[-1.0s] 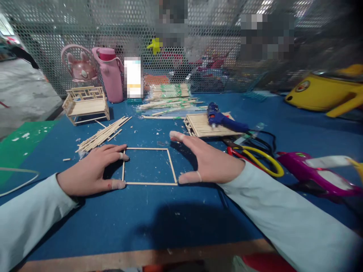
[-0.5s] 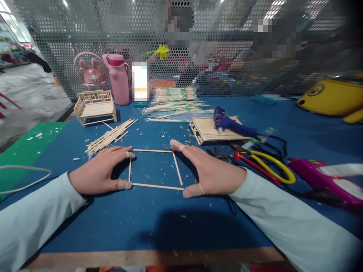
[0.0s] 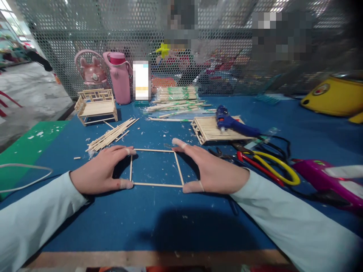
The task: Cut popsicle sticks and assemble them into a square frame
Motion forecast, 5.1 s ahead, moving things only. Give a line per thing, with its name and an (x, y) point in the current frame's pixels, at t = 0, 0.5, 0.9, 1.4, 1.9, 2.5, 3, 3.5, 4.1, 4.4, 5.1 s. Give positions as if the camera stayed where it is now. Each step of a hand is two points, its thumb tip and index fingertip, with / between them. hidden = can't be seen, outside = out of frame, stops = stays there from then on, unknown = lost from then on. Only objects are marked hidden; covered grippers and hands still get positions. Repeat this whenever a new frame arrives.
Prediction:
left hand: (133, 185)/(137, 154) (135, 185)/(137, 146) (134, 184)/(137, 143) (134, 184)/(134, 166) (127, 185)/(133, 171) (131, 173)/(133, 172) (133, 177)/(133, 172) (134, 181)/(138, 159) (135, 181)/(136, 163) (133, 183)/(136, 161) (134, 183)/(134, 168)

